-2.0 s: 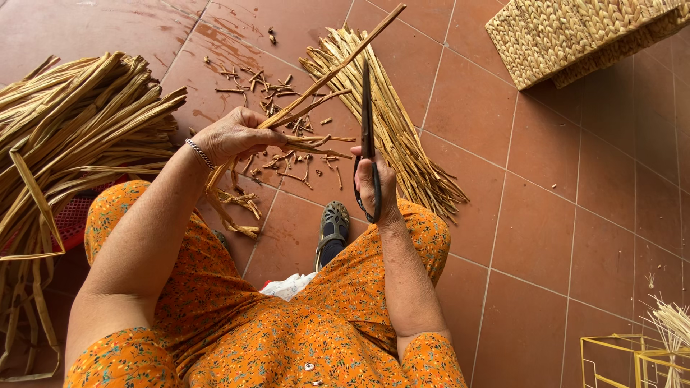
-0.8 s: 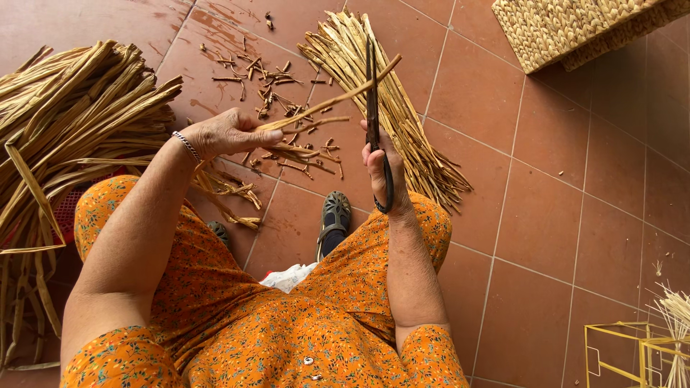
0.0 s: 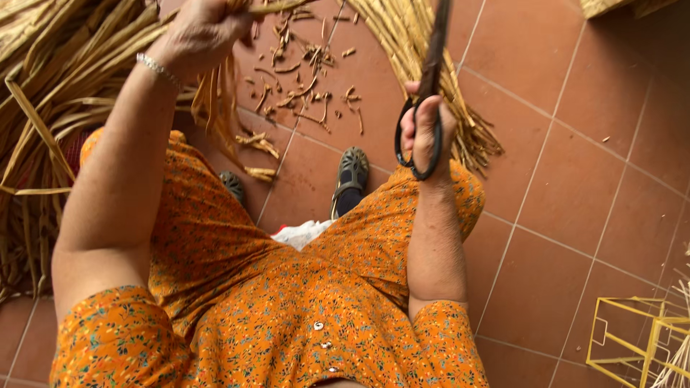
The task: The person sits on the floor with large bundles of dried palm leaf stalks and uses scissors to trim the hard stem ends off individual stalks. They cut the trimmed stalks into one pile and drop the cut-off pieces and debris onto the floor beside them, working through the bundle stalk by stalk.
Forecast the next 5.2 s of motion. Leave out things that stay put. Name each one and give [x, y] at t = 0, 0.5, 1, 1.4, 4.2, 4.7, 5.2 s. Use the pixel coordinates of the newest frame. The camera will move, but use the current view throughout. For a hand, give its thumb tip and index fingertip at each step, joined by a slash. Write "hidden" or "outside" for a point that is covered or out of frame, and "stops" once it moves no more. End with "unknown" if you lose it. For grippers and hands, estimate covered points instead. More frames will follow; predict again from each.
large black-handled scissors: [428, 86] [499, 98] [560, 150] [557, 162] [429, 42] [433, 41] [437, 54]
handful of dried palm stalks: [221, 48] [365, 18] outside [443, 38] hidden hidden hidden
right hand: [434, 104]/[406, 93] [513, 117]/[473, 98] [573, 175]/[526, 139] [571, 181]/[525, 155] [437, 38]/[414, 47] [442, 34]/[420, 42] [416, 64]/[419, 53]

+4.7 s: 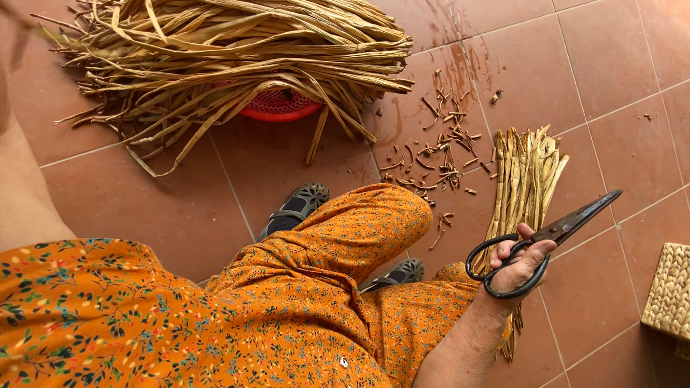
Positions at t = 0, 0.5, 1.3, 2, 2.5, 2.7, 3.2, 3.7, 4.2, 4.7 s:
large black-handled scissors: [539, 241] [532, 256] [546, 288] [509, 255] [507, 257] [508, 256] [518, 252] [502, 224] [498, 218] [487, 217]
handful of dried palm stalks: hidden hidden [480, 252] [459, 237] [444, 218] [444, 215] [442, 209] [450, 202] [452, 201] [449, 196]
right hand: [557, 247]/[522, 228] [505, 246]/[513, 237] [513, 264]/[520, 265] [477, 247]/[492, 241] [502, 275]/[497, 243] [501, 272]/[491, 242] [510, 265]/[496, 238] [498, 231]/[486, 214] [495, 226]/[481, 210] [485, 225]/[471, 208]

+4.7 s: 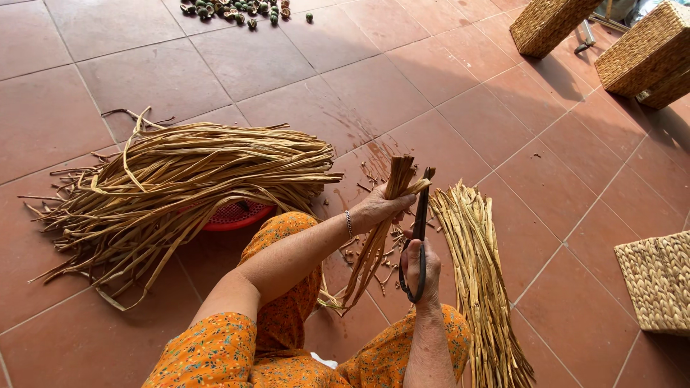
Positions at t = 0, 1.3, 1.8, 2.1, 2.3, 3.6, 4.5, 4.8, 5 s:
right hand: [415, 240]/[405, 235] [423, 244]/[412, 235] [425, 243]/[413, 234] [425, 243]/[412, 233] [428, 244]/[415, 234] [427, 240]/[412, 236] [426, 243]/[416, 230] [431, 244]/[417, 228] [426, 252]/[415, 234]

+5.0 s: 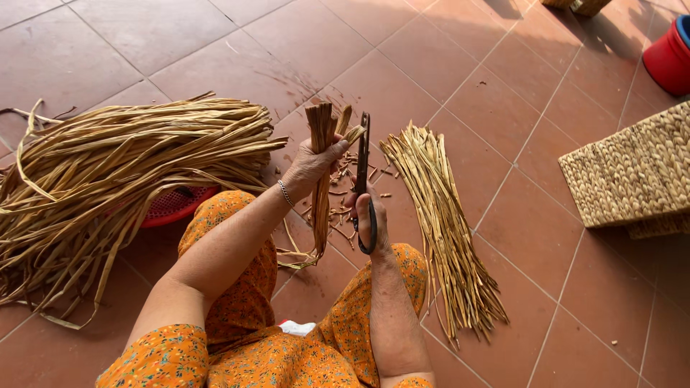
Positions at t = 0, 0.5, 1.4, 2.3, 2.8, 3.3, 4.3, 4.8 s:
large black-handled scissors: [361, 183] [368, 185] [370, 184] [372, 182] [373, 183] [393, 172] [419, 165] [390, 168]
handful of dried palm stalks: [321, 178] [325, 184] [321, 194] [320, 195] [321, 195] [320, 192] [343, 193] [335, 176]
left hand: [344, 144]/[343, 145] [350, 156]/[349, 153] [357, 164]/[359, 168] [347, 177]/[342, 184] [349, 179]/[344, 185] [366, 170]/[378, 148] [382, 178]/[386, 174] [357, 150]/[357, 152]
right hand: [365, 195]/[354, 178] [367, 196]/[358, 182] [363, 199]/[371, 177] [370, 198]/[368, 179] [367, 195]/[361, 191] [375, 180]/[381, 171] [391, 171]/[402, 158] [393, 176]/[377, 167]

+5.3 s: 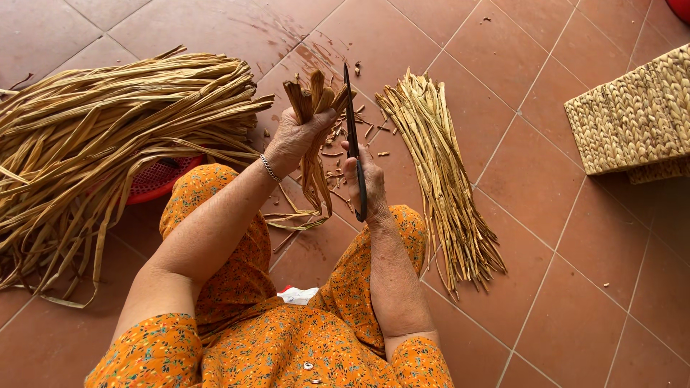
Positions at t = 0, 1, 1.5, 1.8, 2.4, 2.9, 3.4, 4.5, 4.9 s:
large black-handled scissors: [354, 144] [388, 126] [390, 125] [392, 130] [393, 130] [402, 130] [440, 137] [353, 249] [345, 247]
handful of dried palm stalks: [312, 149] [323, 161] [333, 166] [334, 175] [334, 178] [340, 178] [361, 170] [340, 139] [334, 121]
left hand: [331, 112]/[332, 116] [354, 126]/[374, 121] [362, 120]/[374, 117] [361, 146]/[371, 127] [354, 142]/[362, 125] [372, 176]/[373, 122] [346, 162]/[345, 150] [342, 32]/[342, 44] [347, 1]/[355, 7]
right hand: [348, 157]/[345, 142] [361, 138]/[372, 122] [366, 139]/[377, 125] [366, 144]/[378, 131] [356, 147]/[371, 136] [363, 147]/[379, 133] [396, 140]/[415, 137] [350, 271]/[355, 256] [346, 272]/[353, 250]

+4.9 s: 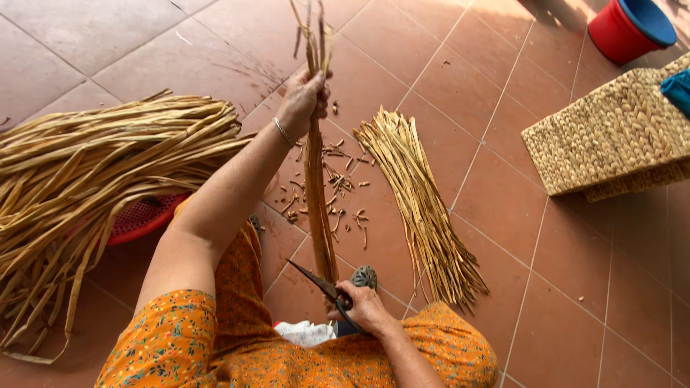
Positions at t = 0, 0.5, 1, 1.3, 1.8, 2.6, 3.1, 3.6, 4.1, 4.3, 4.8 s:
large black-handled scissors: [329, 291] [392, 232] [407, 184] [404, 178] [397, 175] [387, 182] [387, 188] [402, 179] [412, 175] [420, 174] [394, 178]
handful of dried palm stalks: [315, 172] [307, 119] [311, 125] [307, 127] [321, 141] [327, 149] [324, 147] [329, 151] [328, 152] [320, 143] [316, 132]
left hand: [323, 70]/[330, 74] [338, 98]/[343, 108] [341, 114]/[345, 108] [335, 114]/[342, 113] [342, 136]/[346, 141] [352, 140]/[354, 140] [347, 133]/[349, 137] [351, 145]/[355, 146] [345, 147]/[347, 153] [344, 141]/[343, 147] [339, 132]/[341, 136]
right hand: [331, 317]/[338, 293] [381, 248]/[383, 227] [409, 197]/[392, 182] [410, 191]/[391, 177] [398, 193]/[385, 181] [381, 200]/[389, 181] [386, 200]/[382, 188] [393, 195]/[388, 189] [411, 185]/[395, 188] [419, 187]/[401, 188] [400, 190]/[384, 185]

